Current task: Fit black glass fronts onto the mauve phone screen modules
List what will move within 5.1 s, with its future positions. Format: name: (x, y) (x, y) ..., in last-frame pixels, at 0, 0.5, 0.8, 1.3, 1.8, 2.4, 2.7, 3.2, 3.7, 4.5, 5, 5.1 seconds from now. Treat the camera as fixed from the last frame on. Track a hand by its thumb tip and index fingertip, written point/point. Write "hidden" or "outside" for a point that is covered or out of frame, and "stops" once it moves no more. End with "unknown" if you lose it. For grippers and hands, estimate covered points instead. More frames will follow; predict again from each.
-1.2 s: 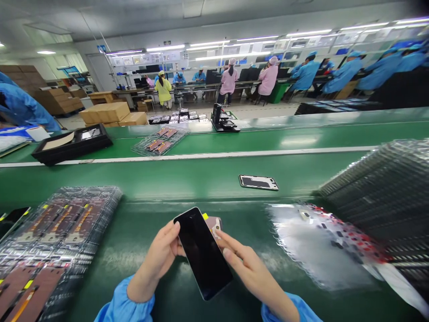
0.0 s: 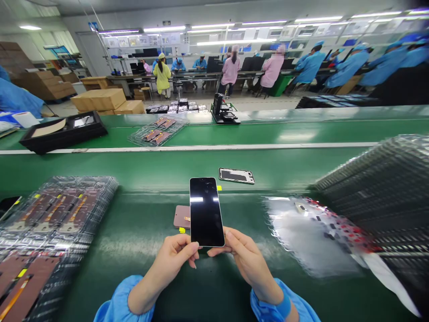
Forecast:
black phone screen in silver frame: (206, 212) (205, 209) (205, 209) (206, 208) (206, 208) (195, 222) (163, 188) (75, 172) stops
mauve-backed phone screen module: (185, 217) (185, 217) (185, 217) (185, 217) (185, 217) (185, 217) (185, 217) (185, 217) (192, 221) (227, 224) (202, 237) (202, 237)
black and silver phone frame: (237, 176) (237, 176) (237, 176) (237, 176) (237, 176) (237, 176) (237, 176) (237, 176) (163, 177) (182, 236) (188, 251) (187, 250)
left hand: (201, 243)/(196, 259) (200, 242)/(195, 259) (200, 244)/(197, 260) (203, 244)/(200, 260) (201, 242)/(199, 258) (182, 215)/(190, 211) (156, 179)/(156, 173) (157, 163)/(155, 158) (160, 176)/(160, 171) (164, 229)/(167, 202) (173, 252)/(179, 211) (173, 252)/(179, 211)
right hand: (225, 231)/(210, 232) (225, 235)/(210, 227) (219, 242)/(208, 226) (218, 238)/(210, 222) (223, 235)/(209, 225) (215, 241)/(200, 235) (209, 233)/(203, 230) (196, 229)/(186, 219) (211, 231)/(197, 222) (229, 230)/(220, 208) (206, 260)/(201, 227) (206, 259)/(201, 228)

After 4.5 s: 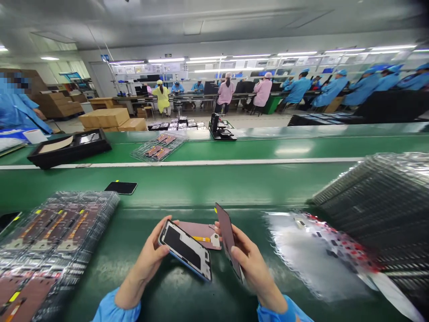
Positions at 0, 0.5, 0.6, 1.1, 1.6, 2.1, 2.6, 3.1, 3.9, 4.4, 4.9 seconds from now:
mauve-backed phone screen module: (228, 240) (204, 253) (204, 253) (200, 260) (198, 261) (197, 261) (198, 260) (199, 259) (202, 254) (190, 249) (205, 224)
black and silver phone frame: (186, 250) (190, 266) (189, 265) (189, 260) (188, 262) (187, 262) (188, 260) (192, 257) (202, 252) (190, 247) (205, 224)
left hand: (167, 245)/(169, 218) (176, 269)/(181, 227) (176, 269)/(181, 227) (190, 276)/(187, 230) (191, 277)/(188, 230) (192, 274)/(189, 231) (194, 276)/(189, 230) (194, 279)/(189, 230) (187, 251)/(192, 230) (170, 221)/(183, 220) (201, 260)/(196, 276)
right hand: (231, 246)/(222, 224) (209, 280)/(204, 244) (209, 279)/(204, 244) (201, 288)/(198, 248) (200, 291)/(198, 249) (200, 293)/(198, 249) (200, 296)/(198, 250) (200, 296)/(199, 249) (200, 291)/(203, 243) (211, 262)/(200, 271) (223, 248)/(212, 247)

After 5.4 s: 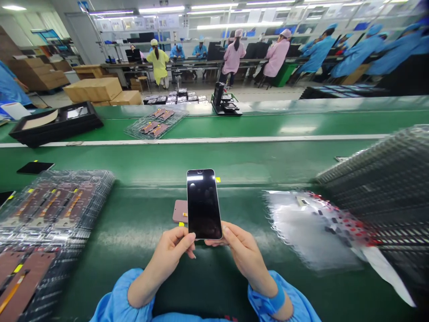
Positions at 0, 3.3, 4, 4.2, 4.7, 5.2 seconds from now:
mauve-backed phone screen module: (204, 204) (98, 168) stops
black and silver phone frame: (204, 204) (98, 168) stops
mauve-backed phone screen module: hidden (202, 249) (204, 260) (204, 263) (199, 255) (197, 232)
left hand: (196, 233)/(192, 249) (199, 247)/(204, 242) (204, 252)/(209, 253) (204, 248)/(208, 247) (199, 230)/(198, 245) (194, 201)/(196, 207)
right hand: (223, 226)/(208, 226) (215, 230)/(213, 222) (207, 227)/(205, 231) (210, 242)/(202, 239) (201, 265)/(194, 262) outside

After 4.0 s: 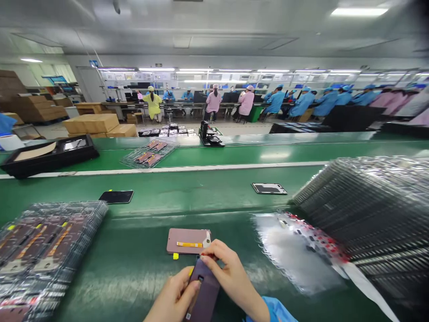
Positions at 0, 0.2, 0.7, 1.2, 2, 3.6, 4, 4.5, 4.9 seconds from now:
mauve-backed phone screen module: (202, 292) (202, 294) (196, 285) (194, 263) (217, 238) (238, 242) (209, 254) (204, 266) (203, 267)
black and silver phone frame: (269, 189) (269, 189) (269, 189) (269, 189) (269, 189) hidden (209, 265) (199, 258) (195, 259)
left hand: (201, 282)/(206, 285) (202, 277)/(206, 277) (195, 257)/(195, 276) (190, 228)/(192, 235) (203, 211)/(205, 212) unknown
right hand: (203, 254)/(201, 258) (206, 267)/(198, 266) (199, 293)/(192, 293) (343, 319)/(331, 321) (284, 228)/(274, 231) (239, 251)/(230, 218) (214, 284)/(206, 245) (202, 300)/(196, 256) (203, 300)/(197, 257)

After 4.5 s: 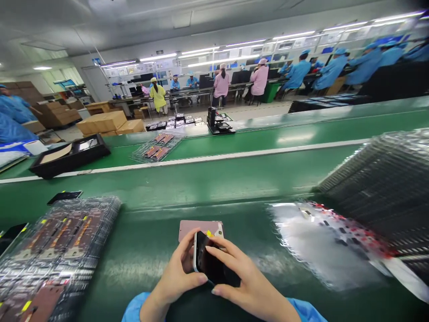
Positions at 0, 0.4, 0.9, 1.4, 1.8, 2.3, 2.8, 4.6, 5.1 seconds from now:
mauve-backed phone screen module: (214, 259) (210, 259) (209, 258) (210, 257) (210, 254) (200, 245) (209, 227) (123, 216) (123, 216)
black and silver phone frame: (204, 259) (200, 260) (200, 258) (201, 257) (202, 253) (201, 245) (209, 227) (123, 216) (123, 216)
left hand: (204, 279)/(200, 231) (205, 282)/(200, 231) (207, 278)/(201, 231) (208, 284)/(203, 232) (205, 284)/(204, 232) (178, 224)/(191, 220) (213, 273)/(210, 278) outside outside
right hand: (214, 292)/(206, 249) (215, 292)/(207, 251) (214, 294)/(207, 251) (214, 292)/(207, 252) (213, 301)/(206, 251) (224, 259)/(213, 272) (231, 246)/(220, 249) unknown

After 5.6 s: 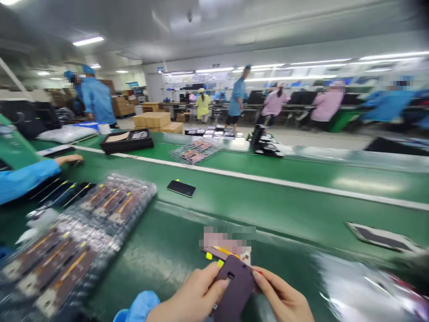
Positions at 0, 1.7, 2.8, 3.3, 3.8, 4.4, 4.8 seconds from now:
mauve-backed phone screen module: (233, 289) (238, 272) (280, 266) (318, 271) (316, 270) (273, 271) (255, 273)
black and silver phone frame: (384, 239) (384, 239) (384, 239) (305, 206) (270, 190) (256, 280) (255, 280)
left hand: (228, 283)/(232, 288) (239, 247)/(233, 254) (270, 230)/(268, 236) (285, 206)/(281, 197) (258, 188)/(250, 176) (214, 264)/(218, 232) (217, 273)/(223, 237)
right hand: (253, 274)/(247, 270) outside (347, 268)/(299, 266) (344, 258)/(294, 240) (339, 256)/(292, 240) (278, 303)/(272, 254) (257, 311)/(253, 261)

